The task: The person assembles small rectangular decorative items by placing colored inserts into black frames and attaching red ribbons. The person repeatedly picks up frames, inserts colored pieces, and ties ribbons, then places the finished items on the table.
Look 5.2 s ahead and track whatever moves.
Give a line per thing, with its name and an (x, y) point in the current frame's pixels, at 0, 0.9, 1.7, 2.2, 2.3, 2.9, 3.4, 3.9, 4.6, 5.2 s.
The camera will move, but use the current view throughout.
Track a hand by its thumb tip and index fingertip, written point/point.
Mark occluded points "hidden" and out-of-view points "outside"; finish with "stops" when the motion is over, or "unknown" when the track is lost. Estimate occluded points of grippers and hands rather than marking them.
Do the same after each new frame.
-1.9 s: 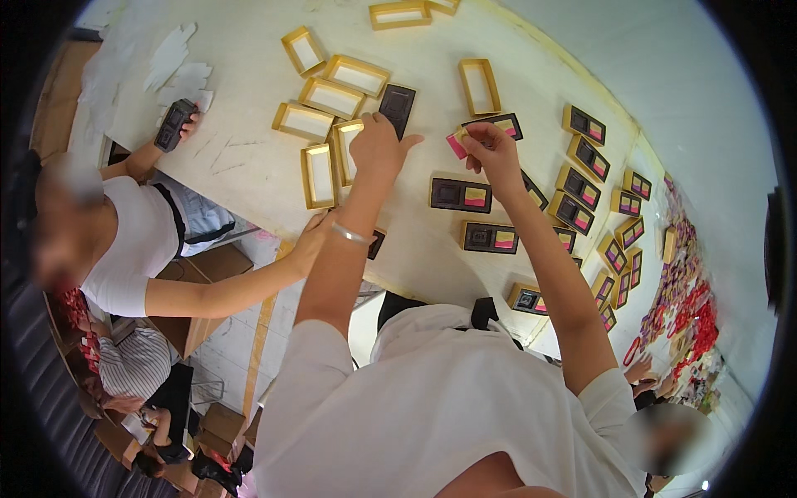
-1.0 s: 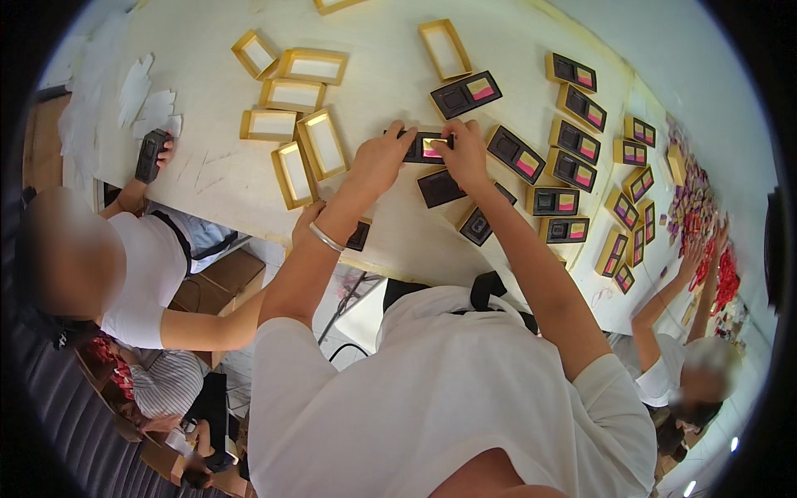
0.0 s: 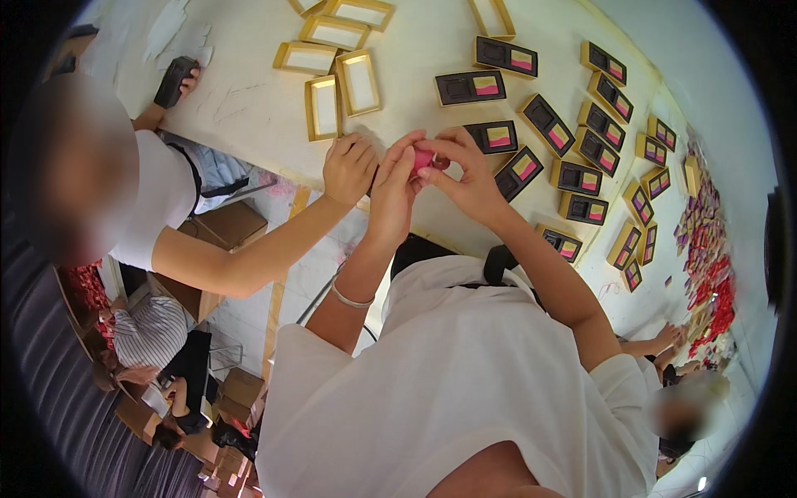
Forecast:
black and gold tray box: hidden hidden hidden hidden hidden hidden hidden hidden (331, 180) (446, 183)
pink and gold insert: (423, 158) (450, 171) (415, 220) (442, 201) (443, 201) (459, 201) hidden hidden (453, 196) (470, 201)
left hand: (403, 145)/(422, 134) (407, 185)/(417, 180) (409, 198)/(410, 209) (319, 292)/(352, 288) (256, 490)/(298, 490) outside (432, 258)/(452, 268) (429, 237)/(449, 246) (326, 178)/(289, 157) (447, 183)/(405, 177)
right hand: (425, 173)/(422, 144) (461, 152)/(446, 168) (438, 225)/(424, 215) (456, 207)/(455, 198) (457, 206)/(455, 197) (473, 208)/(473, 200) (470, 211)/(468, 204) (470, 213)/(467, 205) (467, 201)/(463, 195) (488, 219)/(482, 205)

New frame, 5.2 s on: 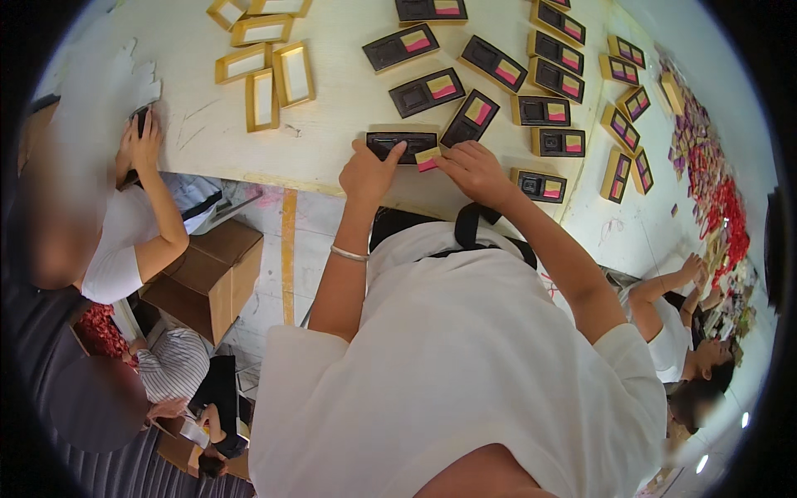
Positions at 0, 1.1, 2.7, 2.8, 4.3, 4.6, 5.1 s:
bunch of purple and gold inserts: hidden hidden (675, 134) (675, 137) (668, 159) (600, 178) (499, 228)
black and gold tray box: hidden (624, 130) (624, 130) (624, 130) (624, 130) (624, 130) (638, 191)
purple and gold insert: hidden hidden hidden hidden hidden (666, 178) (653, 165)
left hand: (404, 147)/(363, 153) (431, 124)/(450, 135) (672, 122)/(675, 132) (671, 122)/(673, 131) (659, 140)/(667, 153) (606, 152)/(616, 177) (496, 199)/(518, 207)
right hand: (452, 173)/(440, 159) (454, 185)/(464, 153) (684, 144)/(683, 142) (687, 151)/(686, 148) (692, 167)/(689, 154) (663, 167)/(653, 153) (623, 160)/(630, 147)

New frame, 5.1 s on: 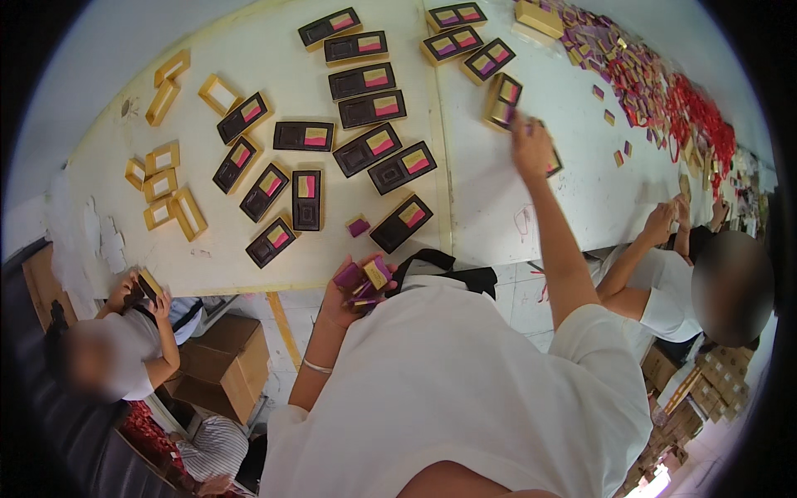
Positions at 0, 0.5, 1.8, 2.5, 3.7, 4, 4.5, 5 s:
bunch of purple and gold inserts: (365, 280) (375, 237) (322, 167) (305, 153) (308, 130) (308, 123) stops
black and gold tray box: (548, 157) (576, 152) (576, 152) (576, 152) hidden hidden hidden hidden
purple and gold insert: (483, 137) (443, 139) (320, 32) (319, 35) (326, 35) stops
purple and gold insert: hidden hidden hidden hidden (324, 96) (329, 95) (346, 67) (339, 62)
left hand: (351, 256)/(382, 252) (372, 209)/(394, 201) (324, 134)/(350, 143) (301, 121)/(329, 121) (310, 92)/(327, 103) (311, 89)/(325, 99) (310, 85)/(324, 94) (298, 86)/(324, 93)
right hand: (519, 132)/(520, 113) (451, 119)/(435, 119) (336, 36)/(331, 31) (324, 38)/(327, 34) (329, 111)/(318, 83) (340, 110)/(330, 88) (354, 70)/(345, 63) (337, 76)/(333, 69)

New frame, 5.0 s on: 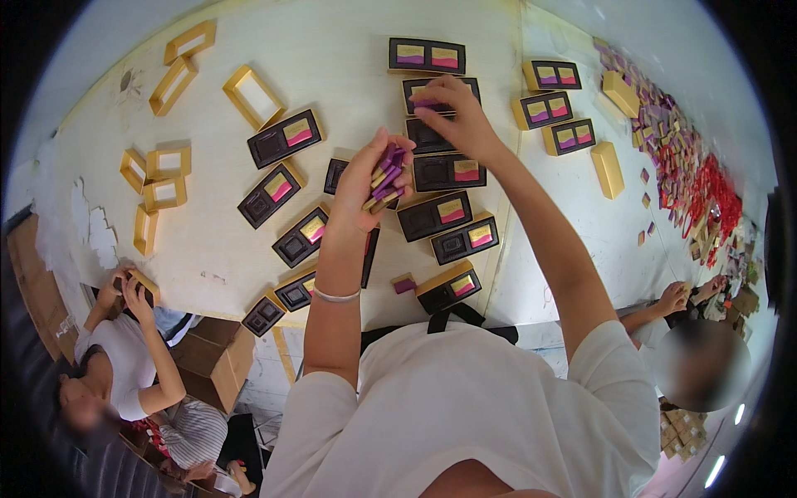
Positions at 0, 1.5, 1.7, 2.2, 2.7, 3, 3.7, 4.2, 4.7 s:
bunch of purple and gold inserts: (386, 178) (393, 207) (397, 221) (400, 243) (414, 224) (399, 224) (393, 268) (398, 291) (393, 268)
purple and gold insert: hidden hidden (409, 191) (428, 183) (433, 189) (428, 172) stops
purple and gold insert: hidden hidden hidden hidden hidden hidden (406, 247) (432, 247) (425, 233)
left hand: (378, 129)/(408, 147) (410, 184)/(422, 169) (420, 205)/(430, 177) (420, 222)/(424, 173) (427, 188)/(428, 194) (412, 185)/(414, 189) (398, 246)/(407, 206) (419, 256)/(419, 242) (406, 238)/(410, 244)
right hand: (420, 119)/(416, 107) (427, 150)/(421, 138) (431, 193)/(418, 163) (445, 190)/(443, 175) (446, 206)/(441, 190) (443, 185)/(437, 177) (419, 265)/(406, 240) (443, 231)/(431, 248) (436, 248)/(429, 238)

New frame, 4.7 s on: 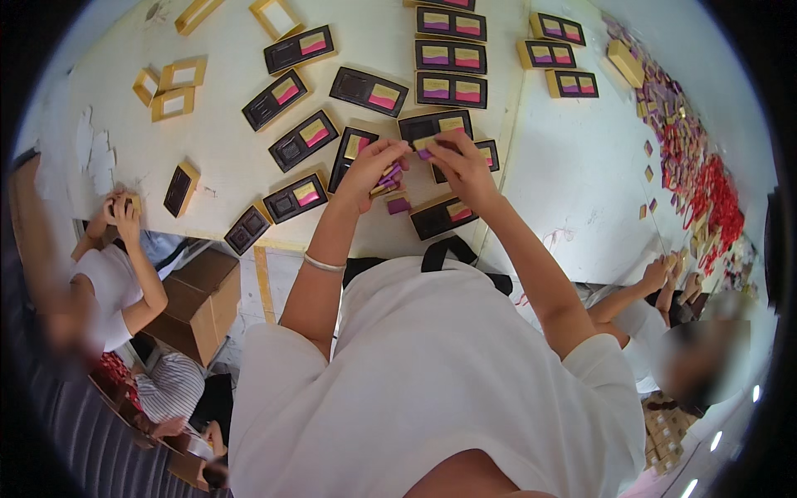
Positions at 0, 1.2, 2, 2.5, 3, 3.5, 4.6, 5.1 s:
bunch of purple and gold inserts: (389, 178) (390, 191) (429, 206) (421, 193) (407, 214) (416, 225) hidden hidden
purple and gold insert: (425, 147) (416, 133) stops
purple and gold insert: hidden (420, 181) (443, 190) (446, 166) (439, 158) (448, 164) stops
left hand: (405, 146)/(408, 156) (391, 155)/(411, 171) (439, 192)/(437, 202) (432, 170)/(429, 177) (419, 188)/(423, 191) (404, 194)/(422, 196) (420, 232)/(413, 223) (428, 222)/(408, 198)
right hand: (434, 166)/(428, 152) (424, 186)/(426, 170) (450, 221)/(450, 198) (458, 181)/(451, 171) (441, 165)/(443, 161) (429, 237)/(430, 217) (445, 234)/(434, 222) (437, 217)/(438, 210)

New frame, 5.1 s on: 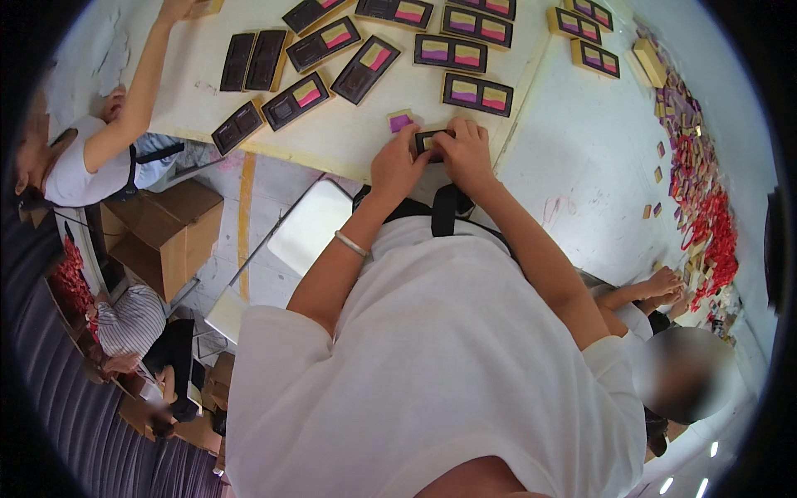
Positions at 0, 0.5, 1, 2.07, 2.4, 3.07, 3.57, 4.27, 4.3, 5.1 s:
black and gold tray box: (477, 26) (477, 26) (531, 49) hidden hidden hidden hidden hidden hidden hidden
black and gold tray box: (451, 54) (451, 54) (492, 70) hidden hidden hidden hidden hidden hidden hidden
black and gold tray box: (477, 95) (477, 95) (512, 111) hidden hidden hidden hidden hidden hidden hidden
black and gold tray box: (445, 142) (534, 147) (565, 155) hidden hidden hidden hidden hidden hidden hidden
black and gold tray box: (395, 10) (395, 10) (395, 10) (395, 10) (395, 10) (391, 6) (408, 15) stops
purple and gold insert: (462, 21) (462, 21) (514, 41) hidden hidden hidden hidden hidden hidden hidden
purple and gold insert: (435, 50) (435, 50) (481, 65) hidden hidden hidden hidden hidden hidden hidden
purple and gold insert: (431, 143) (532, 145) hidden hidden hidden hidden hidden hidden hidden hidden
purple and gold insert: (400, 121) (394, 128) (396, 164) (350, 6) (393, 20) (384, 19) (401, 13) stops
purple and gold insert: hidden hidden (384, 179) (310, 40) (327, 28) (350, 13) (361, 6) (354, 76) (353, 78) (363, 85)
left hand: (429, 154)/(413, 125) (401, 138)/(387, 120) (407, 171)/(389, 159) outside/(372, 5) (377, 21)/(403, 26) (374, 8)/(367, 14) outside/(382, 2) (347, 81)/(353, 85) (348, 87)/(352, 91) (363, 115)/(340, 81)
right hand: (439, 152)/(442, 143) (517, 160)/(531, 135) (480, 70)/(493, 41) (564, 55)/(578, 35) (395, 52)/(413, 12) (392, 23)/(389, 10) (409, 21)/(416, 12) (371, 65)/(374, 58) (368, 73)/(374, 64) (365, 93)/(359, 78)

